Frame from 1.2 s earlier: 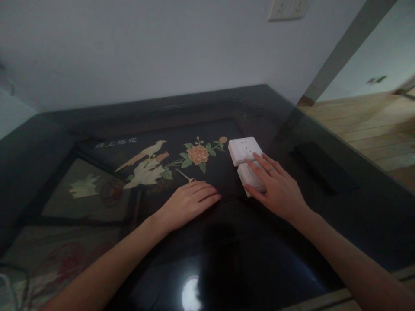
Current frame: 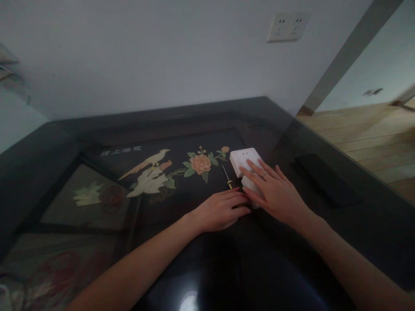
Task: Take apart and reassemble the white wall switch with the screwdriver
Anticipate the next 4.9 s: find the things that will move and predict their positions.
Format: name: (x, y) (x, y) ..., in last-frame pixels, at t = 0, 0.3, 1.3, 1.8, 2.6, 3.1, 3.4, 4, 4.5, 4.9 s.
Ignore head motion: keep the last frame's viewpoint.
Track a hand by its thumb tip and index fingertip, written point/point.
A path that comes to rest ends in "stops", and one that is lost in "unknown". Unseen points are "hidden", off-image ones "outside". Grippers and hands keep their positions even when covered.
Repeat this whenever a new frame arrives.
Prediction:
white wall switch: (253, 189) (262, 190) (259, 190) (265, 189) stops
left hand: (243, 215)/(251, 214) (243, 213)/(249, 205) (241, 211)/(246, 200) (198, 225)/(203, 228) (189, 251)/(177, 260) (190, 248)/(183, 264) (190, 254)/(185, 269) (192, 257)/(188, 271) stops
right hand: (248, 186)/(242, 168) (264, 174)/(260, 160) (259, 177)/(256, 165) (236, 200)/(227, 193) (191, 233)/(204, 245) (190, 241)/(201, 250) (189, 247)/(202, 255) (186, 250)/(202, 258) (188, 249)/(201, 258) (190, 249)/(202, 257)

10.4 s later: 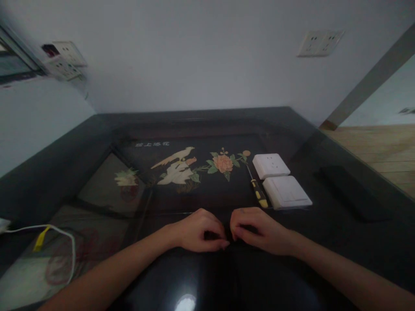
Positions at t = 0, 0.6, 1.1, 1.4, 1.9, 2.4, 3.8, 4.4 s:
white wall switch: (287, 193) (285, 194) (266, 197) (230, 201) (228, 205) (226, 210) (225, 218) (213, 214)
white power socket: (271, 166) (271, 166) (258, 167) (227, 171) (223, 170) stops
yellow and black screwdriver: (255, 184) (256, 184) (217, 200) (199, 203) (199, 206) (193, 206) (250, 214) (247, 222)
left hand: (228, 245)/(223, 249) (268, 214)/(271, 189) (225, 228)/(229, 213) (205, 231)/(209, 217) (202, 231)/(208, 218) (205, 229)/(206, 219) (224, 249)/(216, 196) (218, 236)/(201, 191)
right hand: (233, 228)/(240, 241) (281, 180)/(274, 167) (259, 186)/(251, 175) (225, 191)/(220, 178) (240, 227)/(220, 205) (235, 233)/(223, 203) (246, 217)/(237, 207) (241, 226)/(233, 219)

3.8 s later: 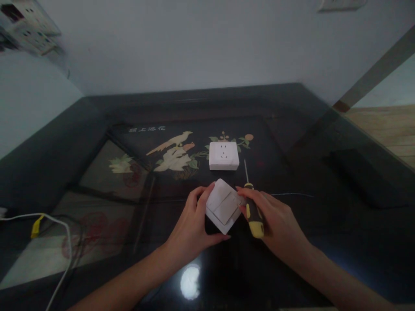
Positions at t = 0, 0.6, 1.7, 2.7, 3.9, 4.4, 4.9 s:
white wall switch: (224, 206) (210, 201) (210, 202) (212, 201) (214, 204) stops
yellow and black screwdriver: (251, 202) (246, 208) (226, 122) (202, 147) (134, 168) (150, 157) (200, 144)
left hand: (223, 235)/(214, 182) (216, 225)/(196, 178) (222, 229)/(206, 176) (222, 226)/(209, 178) (223, 226)/(208, 186) (226, 225)/(210, 185) (229, 227)/(211, 179)
right hand: (247, 205)/(237, 194) (241, 214)/(232, 207) (219, 56)/(230, 87) unknown

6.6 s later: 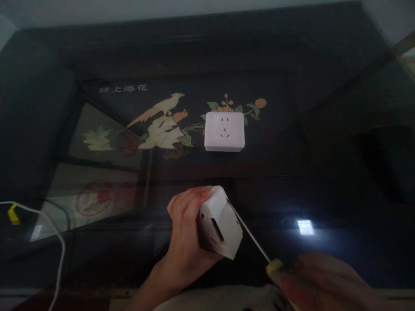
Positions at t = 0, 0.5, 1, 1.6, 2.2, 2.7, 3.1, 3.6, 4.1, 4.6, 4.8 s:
white wall switch: (219, 222) (215, 217) (209, 223) (212, 217) (212, 215) (216, 220) (216, 215) (215, 213) (213, 215) stops
yellow and black screwdriver: hidden (300, 241) (333, 236) hidden hidden hidden hidden hidden hidden hidden hidden
left hand: (227, 236)/(209, 194) (229, 240)/(200, 184) (233, 266)/(195, 179) (230, 265)/(203, 169) (233, 258)/(210, 183) (230, 253)/(220, 189) (230, 248)/(213, 188) (232, 249)/(213, 187) (233, 257)/(209, 185) stops

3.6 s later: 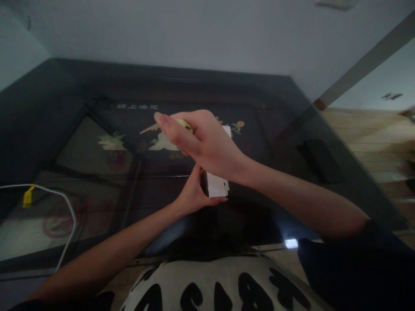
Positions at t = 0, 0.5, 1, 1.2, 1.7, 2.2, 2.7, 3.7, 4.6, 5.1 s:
yellow and black screwdriver: (188, 130) (223, 130) (209, 151) (217, 142) (252, 132) (196, 118) (176, 166) (259, 141) (226, 140) (165, 171)
right hand: (142, 116)/(189, 148) (207, 55)/(220, 112) (132, 115)/(181, 144) (175, 71)/(204, 128) (279, 65)/(259, 131) (159, 109)/(199, 143) (150, 170)/(181, 171) (260, 91)/(281, 142) (193, 151)/(244, 164) (152, 187)/(178, 183)

